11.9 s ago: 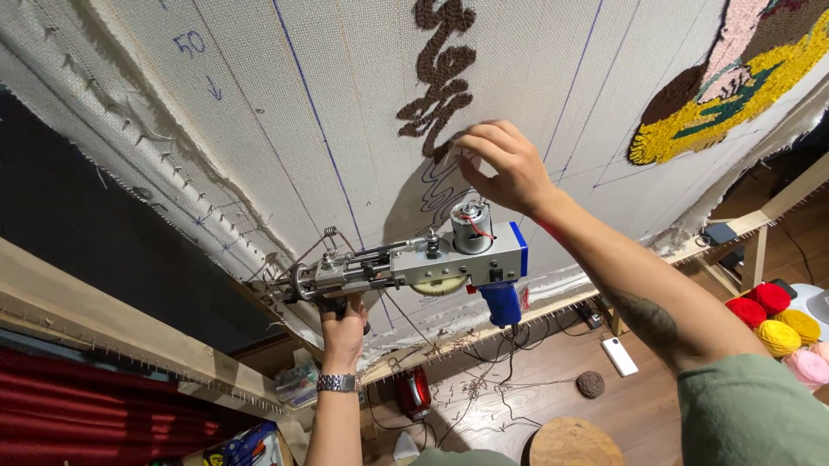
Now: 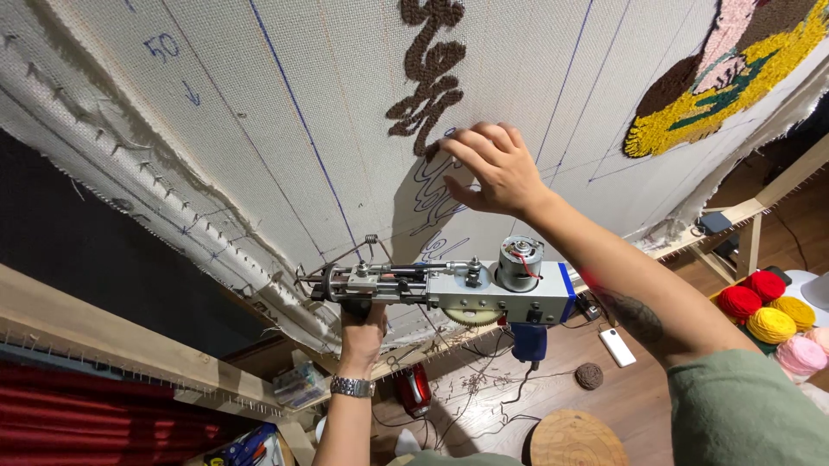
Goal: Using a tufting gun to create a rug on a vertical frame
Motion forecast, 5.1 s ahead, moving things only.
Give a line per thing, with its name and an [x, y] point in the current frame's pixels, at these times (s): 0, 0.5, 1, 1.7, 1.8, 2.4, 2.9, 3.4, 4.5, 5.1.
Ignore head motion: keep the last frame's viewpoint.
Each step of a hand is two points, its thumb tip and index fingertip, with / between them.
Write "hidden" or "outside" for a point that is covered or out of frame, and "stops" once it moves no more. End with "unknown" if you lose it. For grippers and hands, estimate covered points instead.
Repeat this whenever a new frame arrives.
silver and blue tufting gun: hidden hidden [508, 278] [622, 281] [630, 279] [643, 286] [625, 264] [617, 256] [549, 246] [558, 244]
right hand: [445, 173]/[440, 140] [463, 190]/[454, 159] [646, 262]/[569, 259] [644, 344]/[644, 345] [649, 346]/[646, 342] [659, 358]/[659, 355] [640, 343]/[641, 347] [629, 337]/[634, 346] [564, 343]/[565, 367] [574, 332]/[573, 339]

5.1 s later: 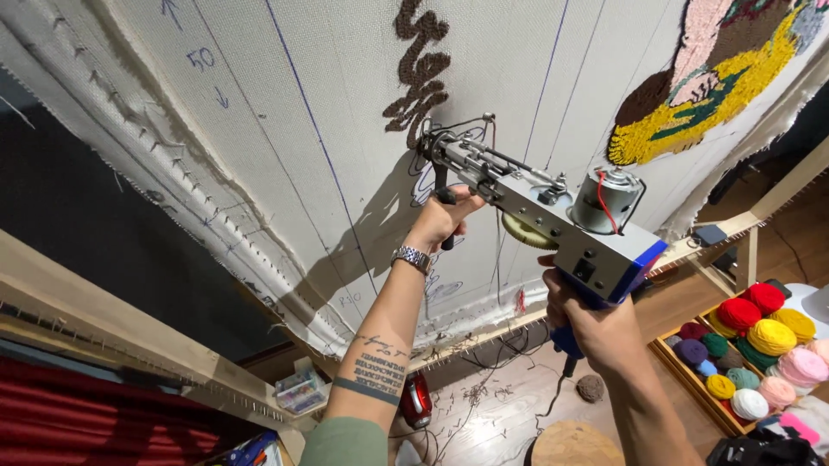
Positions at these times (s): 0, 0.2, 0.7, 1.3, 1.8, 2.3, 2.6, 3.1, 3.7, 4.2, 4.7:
silver and blue tufting gun: [541, 216] [558, 229] [602, 248] [585, 248] [577, 237] [540, 217] [533, 210] [537, 207] [601, 243] [632, 241] [639, 250]
left hand: [480, 197]/[478, 191] [499, 215]/[498, 204] [525, 219]/[524, 219] [517, 232]/[517, 234] [513, 229]/[511, 225] [487, 205]/[486, 202] [480, 200]/[477, 198] [483, 193]/[480, 192] [525, 224]/[516, 235] [502, 208]/[492, 190] [439, 163]/[438, 159]
right hand: [550, 280]/[550, 286] [572, 299]/[575, 299] [614, 324]/[612, 333] [606, 319]/[608, 328] [594, 308]/[602, 322] [549, 276]/[550, 276] [540, 273]/[540, 282] [554, 272]/[547, 272] [617, 318]/[605, 289] [637, 319]/[648, 319] [645, 324]/[659, 335]

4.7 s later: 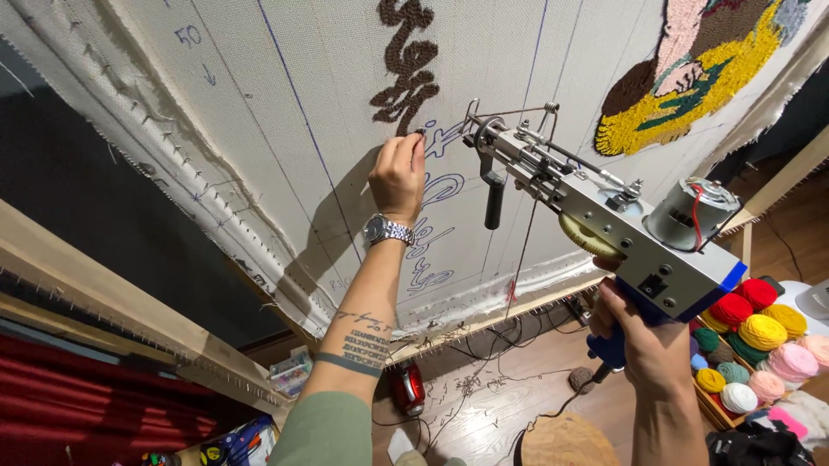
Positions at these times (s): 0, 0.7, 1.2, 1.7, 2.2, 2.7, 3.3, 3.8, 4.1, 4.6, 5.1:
silver and blue tufting gun: [598, 219] [575, 229] [572, 226] [570, 224] [560, 223] [556, 218] [549, 211] [510, 201] [504, 193] [513, 188] [553, 203]
left hand: [419, 142]/[419, 138] [432, 150]/[419, 144] [436, 171]/[434, 169] [450, 195]/[454, 183] [497, 212]/[493, 216] [494, 216]/[492, 209] [494, 213]/[487, 201] [473, 194]/[464, 185] [465, 189]/[456, 184] [469, 188]/[461, 180] [495, 200]/[493, 205]
right hand: [602, 288]/[616, 298] [586, 296]/[591, 295] [582, 294]/[587, 293] [579, 293]/[583, 288] [572, 290]/[567, 277] [565, 281]/[559, 275] [555, 271]/[553, 267] [514, 260]/[516, 251] [502, 252]/[505, 256] [508, 239]/[507, 242] [566, 271]/[572, 267]

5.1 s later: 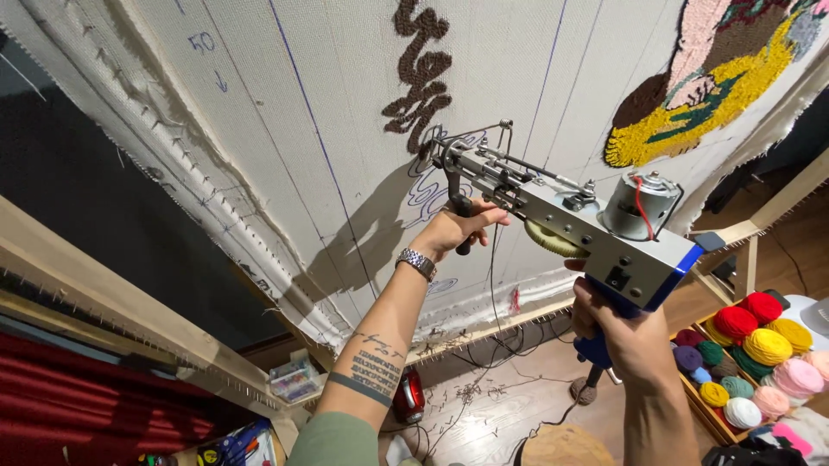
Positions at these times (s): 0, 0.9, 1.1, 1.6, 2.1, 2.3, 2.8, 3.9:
silver and blue tufting gun: [565, 221] [574, 232] [571, 230] [548, 216] [526, 204] [527, 198] [576, 223] [631, 234]
left hand: [505, 215]/[502, 220] [509, 229]/[504, 233] [506, 230]/[501, 233] [505, 221]/[499, 213] [487, 198]/[480, 191] [490, 194]/[482, 185] [514, 215]/[515, 215] [443, 156]/[434, 160]
right hand: [578, 292]/[584, 287] [591, 298]/[588, 287] [587, 294]/[580, 277] [562, 278]/[566, 279] [533, 270]/[532, 275] [536, 260]/[535, 264] [593, 292]/[580, 266] [635, 307]/[630, 279]

